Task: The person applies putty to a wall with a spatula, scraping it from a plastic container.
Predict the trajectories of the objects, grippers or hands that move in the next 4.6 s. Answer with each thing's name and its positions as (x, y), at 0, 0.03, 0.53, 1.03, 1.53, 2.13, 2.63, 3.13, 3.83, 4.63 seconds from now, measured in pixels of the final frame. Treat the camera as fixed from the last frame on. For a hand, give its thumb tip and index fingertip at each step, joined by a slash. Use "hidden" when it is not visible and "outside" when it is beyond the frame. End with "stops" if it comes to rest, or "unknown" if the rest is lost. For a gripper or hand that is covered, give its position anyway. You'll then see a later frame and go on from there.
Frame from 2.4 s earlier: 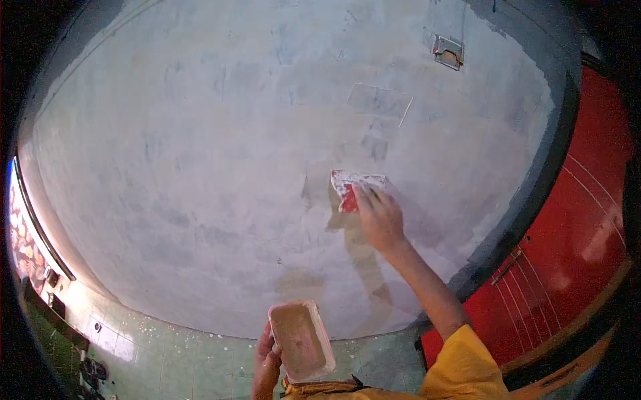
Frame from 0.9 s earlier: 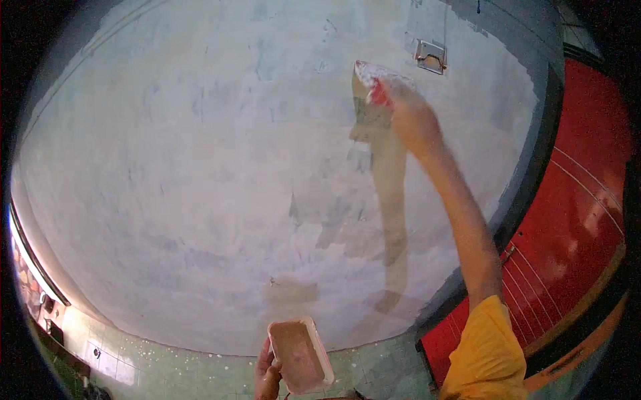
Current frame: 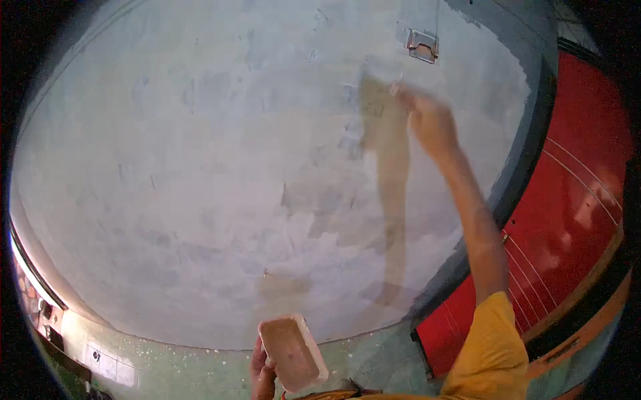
red putty spatula: (395, 88) (407, 75) (383, 149) (376, 171) (353, 200) (368, 185) (357, 196) (336, 225) (350, 141) (342, 133)
pink plastic putty container: (292, 352) (293, 353) (292, 357) (296, 356) (293, 353) (303, 353) (313, 364) (317, 372) (304, 375) (283, 359)
left hand: (271, 358)/(261, 338) (273, 360)/(263, 339) (272, 358)/(258, 336) (274, 357)/(263, 337) (271, 357)/(261, 334) (283, 359)/(267, 336) (296, 372)/(278, 353) (300, 381)/(282, 362) (286, 386)/(267, 364) (262, 365)/(249, 343)
right hand: (402, 114)/(391, 97) (417, 92)/(407, 74) (390, 169)/(379, 146) (387, 182)/(378, 166) (365, 205)/(356, 189) (377, 203)/(367, 180) (367, 207)/(361, 187) (346, 230)/(342, 214) (366, 152)/(355, 135) (356, 147)/(345, 129)

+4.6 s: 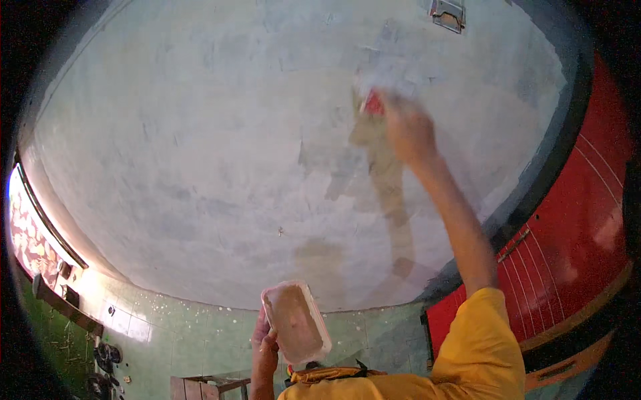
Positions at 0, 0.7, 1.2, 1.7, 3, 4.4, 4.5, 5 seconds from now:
red putty spatula: (378, 96) (364, 142) (404, 120) (404, 105) (371, 300) (374, 298) (373, 300) (345, 326)
pink plastic putty container: (296, 323) (303, 312) (308, 319) (311, 325) (336, 320) (327, 324) (328, 320) (316, 323)
left hand: (274, 327)/(266, 303) (281, 314)/(274, 291) (286, 318)/(278, 298) (291, 327)/(281, 306) (311, 335)/(295, 314) (334, 291)/(330, 291) (331, 285)/(325, 289) (324, 293)/(320, 302)
right hand: (391, 111)/(381, 92) (382, 144)/(374, 125) (415, 133)/(404, 114) (413, 117)/(407, 100) (374, 318)/(365, 301) (379, 285)/(373, 275) (377, 288)/(371, 279) (350, 313)/(344, 314)

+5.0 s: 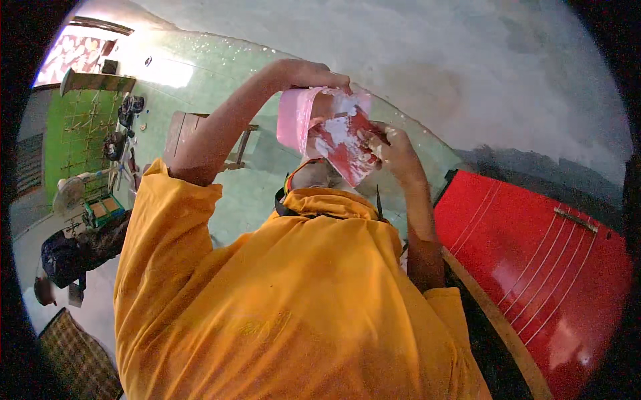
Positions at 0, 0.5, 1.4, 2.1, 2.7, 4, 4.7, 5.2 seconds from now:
red putty spatula: (347, 144) (338, 144) hidden hidden hidden hidden (476, 4) (390, 28)
pink plastic putty container: (316, 118) (304, 99) (332, 92) (334, 95) (331, 104) (336, 111) (316, 109) (289, 47)
left hand: (347, 86)/(342, 95) (313, 66)/(316, 75) (300, 63)/(319, 65) (302, 66)/(327, 69) (304, 78)/(322, 80) (308, 86)/(323, 85) (279, 97)/(294, 83) (249, 44)/(263, 29)

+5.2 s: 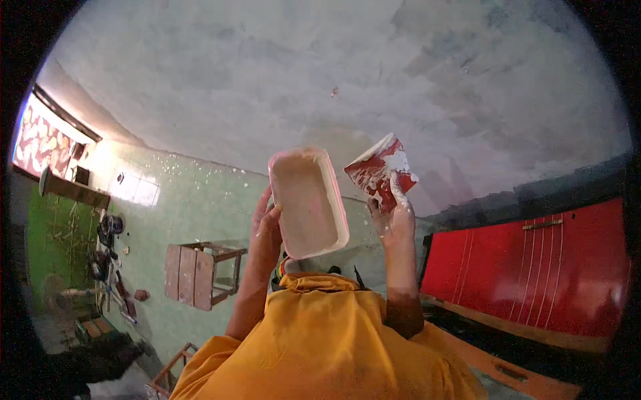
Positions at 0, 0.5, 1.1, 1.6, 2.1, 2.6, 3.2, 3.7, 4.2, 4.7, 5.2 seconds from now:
red putty spatula: (382, 171) (408, 68) (412, 64) (418, 61) (427, 49) (385, 65) (420, 30) (396, 26) (324, 124) (314, 187) (342, 231)
pink plastic putty container: (307, 202) (273, 196) (265, 187) (243, 173) (244, 168) (240, 167) (242, 159) (241, 163) (240, 161) (263, 181) (299, 249)
left hand: (276, 204)/(275, 183) (242, 192)/(248, 175) (236, 178)/(246, 169) (216, 162)/(227, 150) (214, 158)/(231, 148) (209, 153)/(227, 145) (214, 150)/(229, 139) (213, 152)/(231, 142) (211, 155)/(220, 139) (228, 175)/(234, 155) (265, 246)/(272, 222)
right hand: (394, 175)/(387, 172) (408, 88)/(417, 62) (408, 84)/(416, 58) (412, 82)/(426, 54) (428, 75)/(434, 52) (389, 87)/(389, 63) (428, 50)/(429, 23) (398, 51)/(400, 22) (329, 125)/(328, 123) (303, 210)/(307, 189) (347, 256)/(346, 225)

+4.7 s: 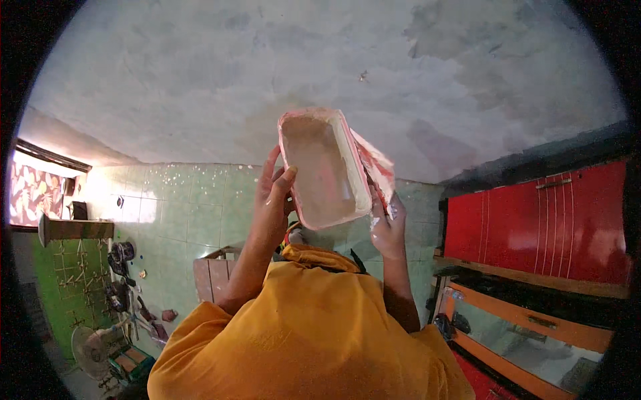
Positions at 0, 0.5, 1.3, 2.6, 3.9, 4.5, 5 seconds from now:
red putty spatula: (377, 168) (389, 205) (442, 228) (349, 268) (404, 70) (414, 40) (411, 18)
pink plastic putty container: (324, 168) (359, 229) (374, 251) (317, 241) (247, 196) (252, 200) (253, 200)
left hand: (289, 168)/(281, 146) (331, 233)/(325, 209) (369, 244)/(363, 201) (323, 213)/(321, 216) (232, 173)/(249, 175) (233, 178)/(252, 179) (236, 177)/(254, 179)
right hand: (371, 190)/(370, 171) (396, 227)/(393, 199) (452, 225)/(459, 206) (354, 254)/(347, 252) (393, 84)/(405, 69) (410, 62)/(412, 34) (417, 43)/(411, 14)

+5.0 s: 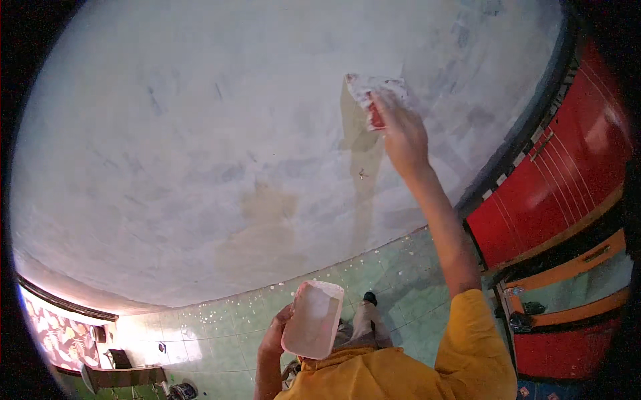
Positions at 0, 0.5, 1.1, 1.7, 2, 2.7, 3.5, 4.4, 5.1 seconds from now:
red putty spatula: (376, 98) (378, 98) (375, 95) (365, 138) (366, 80) (384, 222) (473, 303) (480, 307) (443, 312)
pink plastic putty container: (312, 319) (313, 320) (315, 317) (319, 314) (317, 320) (335, 295) (449, 307) (447, 312) (423, 306)
left hand: (289, 306)/(303, 300) (287, 310)/(301, 300) (288, 307)/(301, 297) (291, 315)/(303, 297) (292, 319)/(305, 303) (309, 306)/(295, 280) (455, 325)/(409, 302) (449, 331)/(407, 305) (423, 326)/(389, 299)
right hand: (391, 119)/(375, 96) (388, 125)/(378, 101) (396, 114)/(382, 92) (378, 148)/(365, 131) (385, 102)/(370, 79) (396, 218)/(387, 216) (473, 306)/(477, 286) (490, 294)/(486, 284) (448, 312)/(448, 293)

